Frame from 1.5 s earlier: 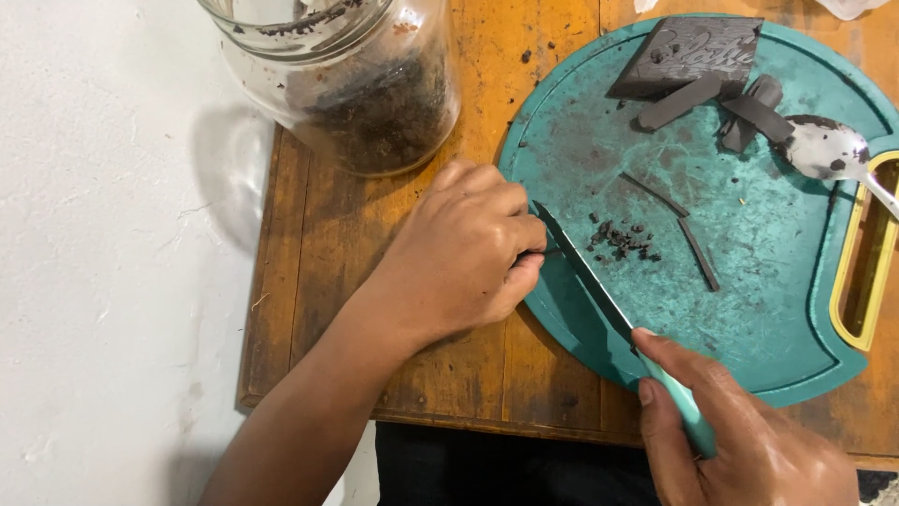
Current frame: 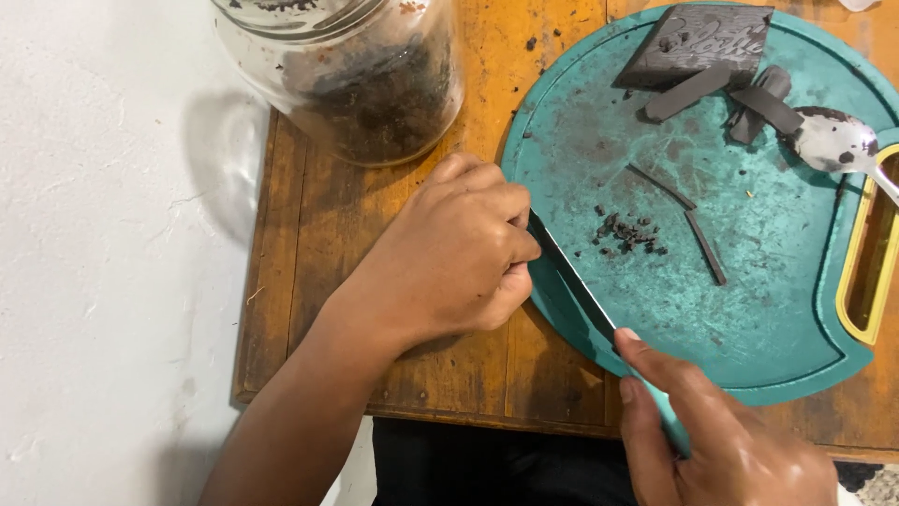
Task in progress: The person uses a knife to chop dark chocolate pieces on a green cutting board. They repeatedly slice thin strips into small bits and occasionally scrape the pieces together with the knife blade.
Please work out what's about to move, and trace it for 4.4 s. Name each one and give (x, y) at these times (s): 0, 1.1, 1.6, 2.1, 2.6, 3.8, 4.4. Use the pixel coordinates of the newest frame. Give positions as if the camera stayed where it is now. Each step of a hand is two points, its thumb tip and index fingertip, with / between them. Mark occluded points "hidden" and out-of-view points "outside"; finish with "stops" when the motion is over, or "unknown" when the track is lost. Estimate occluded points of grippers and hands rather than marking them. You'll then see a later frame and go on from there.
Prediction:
knife with mint-green handle: (607, 330) (752, 331) (723, 331) (721, 343) (781, 345) (846, 272) (861, 264)
thin dark chocolate strip: (705, 247) (705, 247) (705, 247) (705, 247) (705, 247) (728, 275) (671, 225)
pile of chopped chocolate bits: (628, 235) (622, 228) (646, 232) (630, 235) (667, 240) stops
left hand: (517, 261)/(518, 270) (564, 264)/(578, 249) (636, 319)/(642, 284) (623, 315)/(664, 238) (615, 295)/(636, 217) (762, 238)/(727, 243) (679, 220)/(689, 190)
right hand: (644, 374)/(630, 331) (786, 417)/(786, 369) (762, 420)/(747, 367) (765, 422)/(744, 380) (813, 437)/(820, 382) (865, 326)/(882, 293) (870, 321)/(893, 293)

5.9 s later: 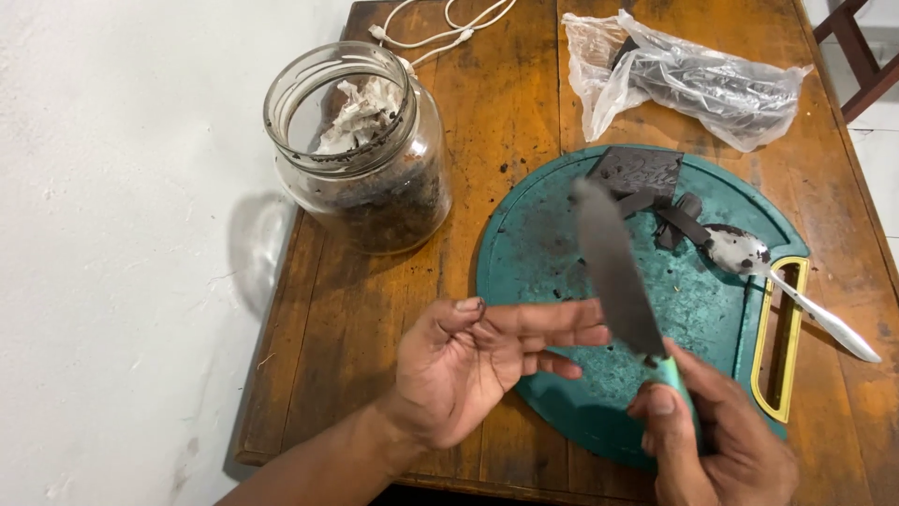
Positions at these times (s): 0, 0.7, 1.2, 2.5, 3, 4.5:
knife with mint-green handle: (643, 337) (654, 347) (686, 391) (627, 427) (626, 425) (616, 387)
left hand: (475, 307)/(581, 318) (489, 312)/(561, 246) (545, 326)/(571, 250) (530, 349)/(532, 321) (534, 355)/(539, 322) (534, 357)/(538, 322)
right hand: (662, 380)/(667, 339) (681, 406)/(672, 358) (706, 450)/(719, 398) (654, 493)/(650, 440) (655, 493)/(652, 432) (639, 450)/(633, 389)

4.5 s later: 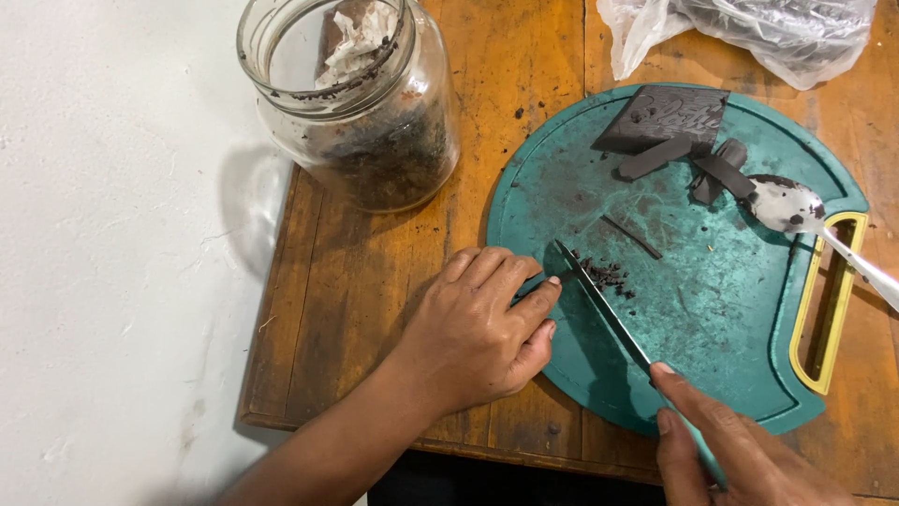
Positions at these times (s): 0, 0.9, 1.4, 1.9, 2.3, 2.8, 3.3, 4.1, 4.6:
knife with mint-green handle: (635, 354) (636, 340) (633, 347) (637, 344) (629, 340) (626, 338) (624, 335) (608, 314) (604, 315)
right hand: (657, 420)/(654, 357) (660, 396)/(658, 345) (655, 407)/(649, 354) (658, 404)/(658, 347) (655, 395)/(647, 348) (653, 390)/(648, 346) (645, 394)/(643, 344) (632, 375)/(637, 325) (630, 375)/(635, 328)

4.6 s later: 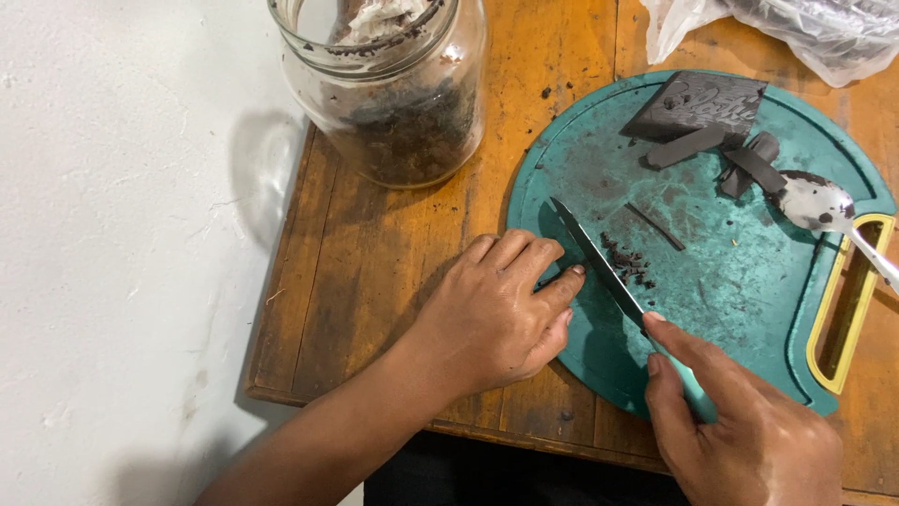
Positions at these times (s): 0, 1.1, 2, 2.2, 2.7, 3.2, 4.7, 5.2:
knife with mint-green handle: (628, 305) (635, 327) (632, 329) (624, 312) (634, 328) (626, 311) (631, 319) (626, 324)
thin dark chocolate strip: (584, 264) (585, 270) (573, 271) (569, 274) (580, 277) (572, 272) stops
left hand: (567, 314)/(578, 269) (571, 315)/(579, 273) (560, 301)/(556, 276) (557, 299)/(552, 279) (567, 312)/(564, 277) (564, 307)/(557, 281) (563, 307)/(561, 278) (565, 308)/(565, 274)
right hand: (651, 366)/(660, 319) (654, 400)/(665, 339) (651, 390)/(656, 337) (646, 377)/(655, 325) (656, 392)/(661, 336) (644, 374)/(653, 325) (647, 382)/(657, 331) (648, 385)/(650, 336)

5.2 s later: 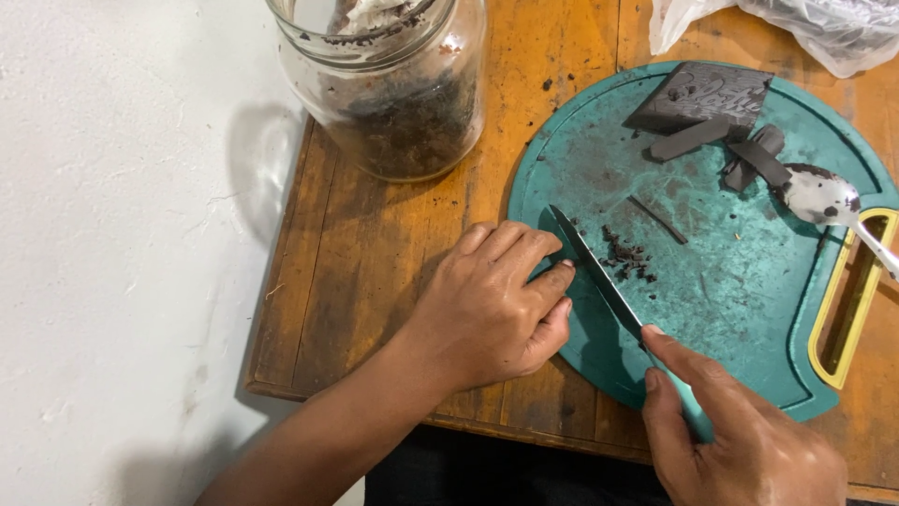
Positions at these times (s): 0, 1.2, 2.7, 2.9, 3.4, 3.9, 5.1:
knife with mint-green handle: (627, 318) (633, 318) (628, 307) (625, 315) (623, 313) (621, 312) (608, 302)
right hand: (649, 379)/(651, 330) (647, 386)/(660, 330) (642, 376)/(655, 323) (645, 379)/(651, 328) (645, 373)/(650, 327) (645, 368)/(651, 324) (633, 359)/(634, 312)

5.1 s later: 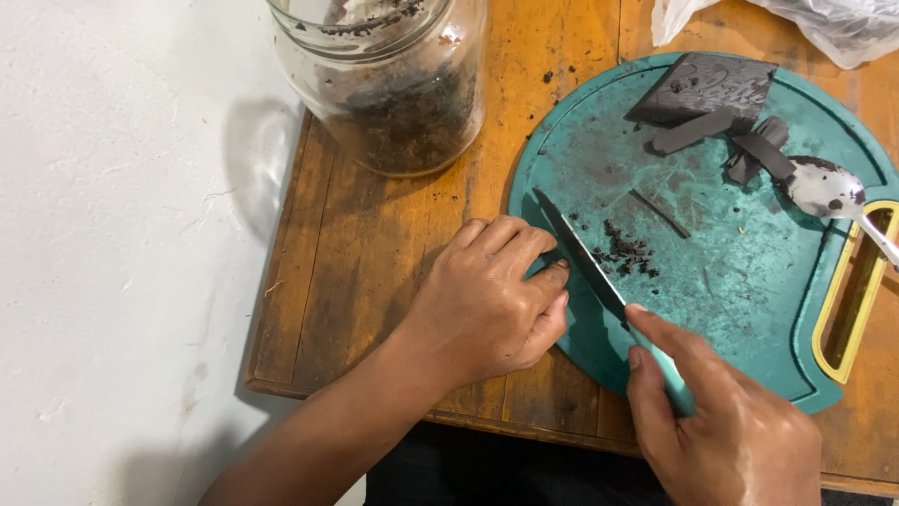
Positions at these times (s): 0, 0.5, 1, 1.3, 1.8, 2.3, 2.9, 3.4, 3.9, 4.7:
knife with mint-green handle: (611, 298) (619, 307) (695, 296) (725, 273) (727, 281) (719, 287) (694, 298) (701, 307) (789, 339) (810, 303)
left hand: (562, 294)/(557, 269) (562, 293)/(549, 286) (577, 294)/(569, 223) (604, 314)/(618, 245) (621, 350)/(612, 267) (614, 337)/(583, 300) (641, 323)/(670, 241) (622, 301)/(634, 195) (635, 314)/(641, 218) (631, 327)/(649, 230)
right hand: (637, 355)/(638, 309) (639, 366)/(644, 322) (699, 390)/(705, 324) (737, 369)/(744, 311) (742, 333)/(746, 322) (743, 345)/(738, 327) (731, 364)/(726, 345) (730, 384)/(732, 350) (806, 406)/(821, 374) (825, 351)/(859, 332)

